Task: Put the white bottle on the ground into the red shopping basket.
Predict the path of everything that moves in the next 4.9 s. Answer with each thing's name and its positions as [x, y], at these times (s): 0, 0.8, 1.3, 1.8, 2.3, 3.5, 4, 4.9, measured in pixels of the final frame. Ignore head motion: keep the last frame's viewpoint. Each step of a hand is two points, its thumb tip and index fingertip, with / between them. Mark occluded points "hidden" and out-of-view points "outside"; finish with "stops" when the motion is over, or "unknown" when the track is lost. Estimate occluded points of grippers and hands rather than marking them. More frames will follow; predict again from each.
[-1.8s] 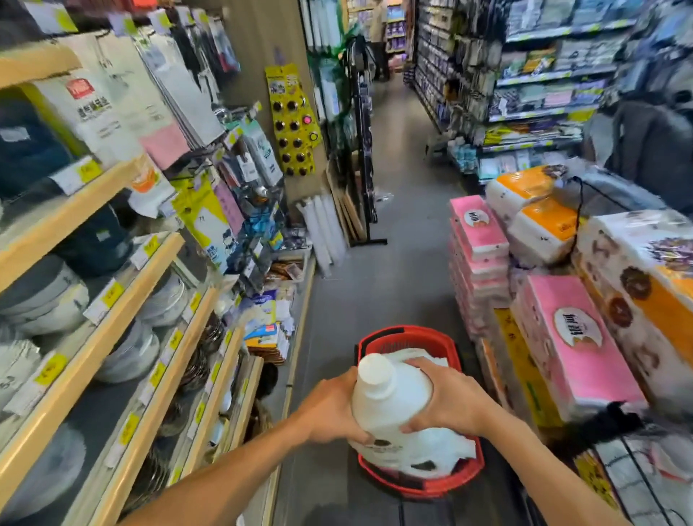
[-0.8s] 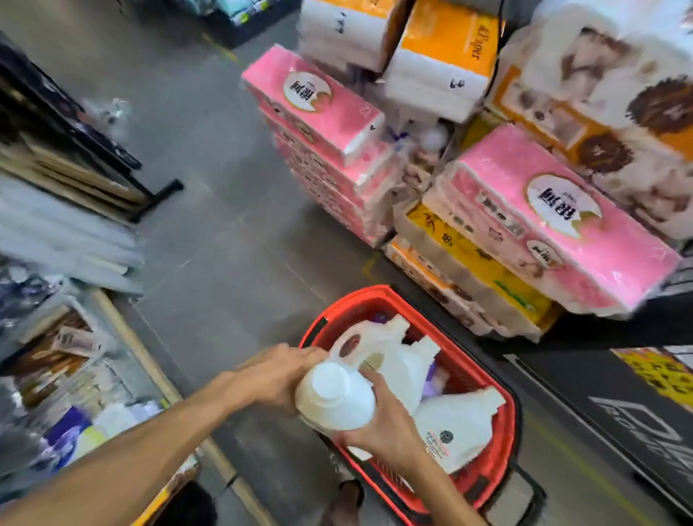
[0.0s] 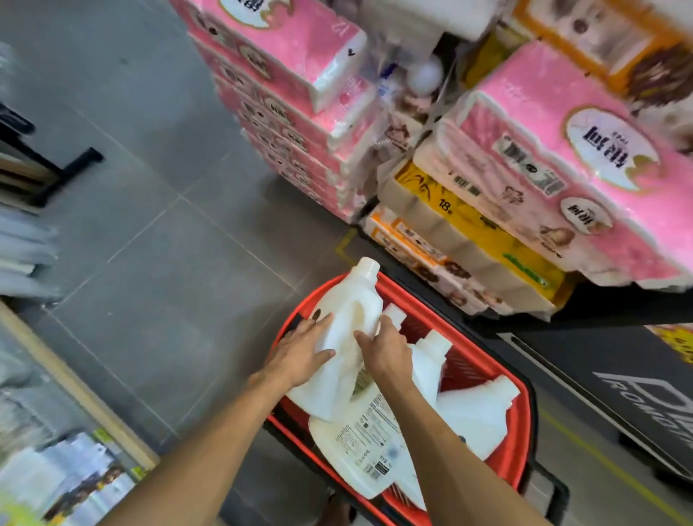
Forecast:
left hand: [333, 349]/[329, 312] outside/[589, 517] unknown
right hand: [358, 332]/[374, 323] outside unknown

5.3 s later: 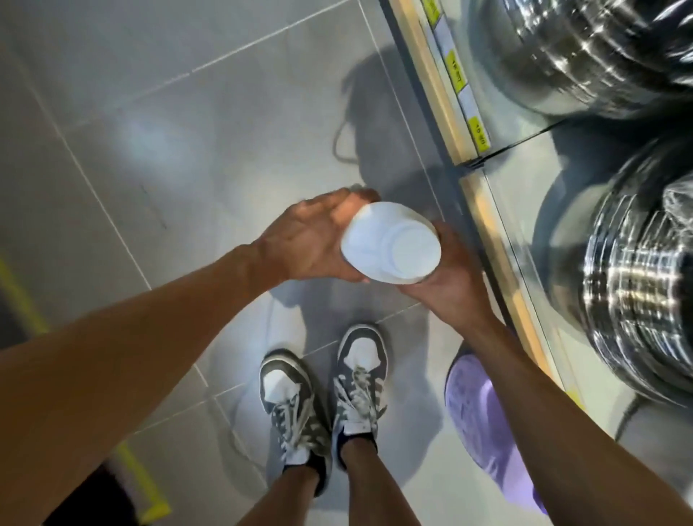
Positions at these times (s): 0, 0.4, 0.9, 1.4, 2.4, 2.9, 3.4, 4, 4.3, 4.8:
white detergent bottle: [390, 243] [340, 259] hidden hidden hidden hidden hidden hidden hidden outside
left hand: [367, 281]/[368, 205] [251, 379]/[242, 144] unknown
right hand: [384, 285]/[419, 228] [380, 370]/[424, 216] unknown

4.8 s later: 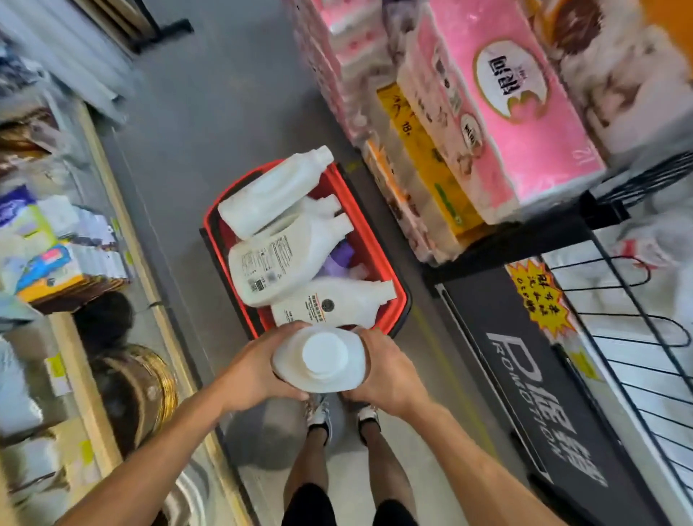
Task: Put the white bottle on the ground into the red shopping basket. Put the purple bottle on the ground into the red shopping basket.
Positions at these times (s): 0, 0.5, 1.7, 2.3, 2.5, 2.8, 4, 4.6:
white detergent bottle: [319, 359] [322, 317] [341, 327] stops
left hand: [307, 406]/[313, 331] [325, 320]/[334, 274] [389, 372]/[408, 304] outside unknown
right hand: [336, 393]/[345, 341] [332, 350]/[353, 315] [480, 399]/[505, 335] outside unknown

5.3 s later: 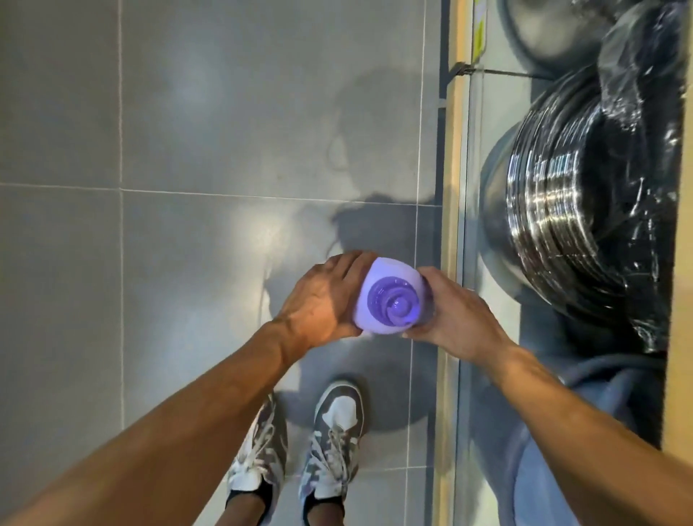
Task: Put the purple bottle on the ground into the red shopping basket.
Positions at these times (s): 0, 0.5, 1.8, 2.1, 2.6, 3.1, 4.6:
purple detergent bottle: [388, 296] [300, 322] hidden hidden hidden hidden hidden
left hand: [363, 330]/[366, 259] [217, 407]/[229, 230] unknown
right hand: [401, 334]/[411, 285] [334, 437]/[323, 236] unknown

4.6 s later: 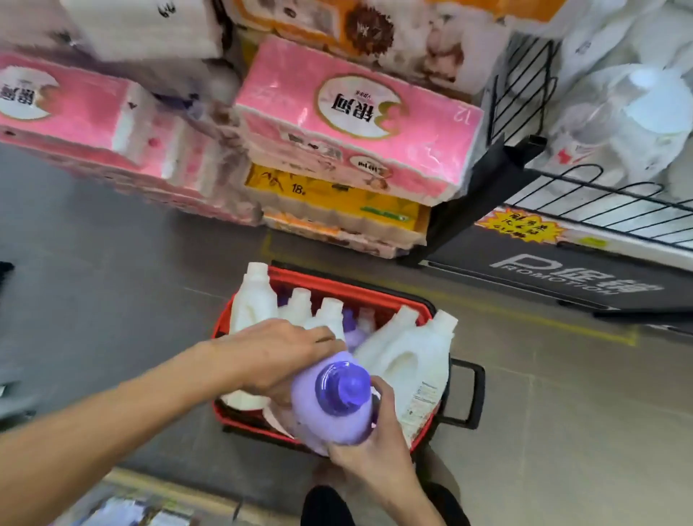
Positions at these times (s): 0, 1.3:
purple detergent bottle: [328, 403] [326, 381]
left hand: [298, 406]/[340, 350] [365, 383]/[376, 337]
right hand: [322, 450]/[347, 378] [345, 396]/[361, 391]

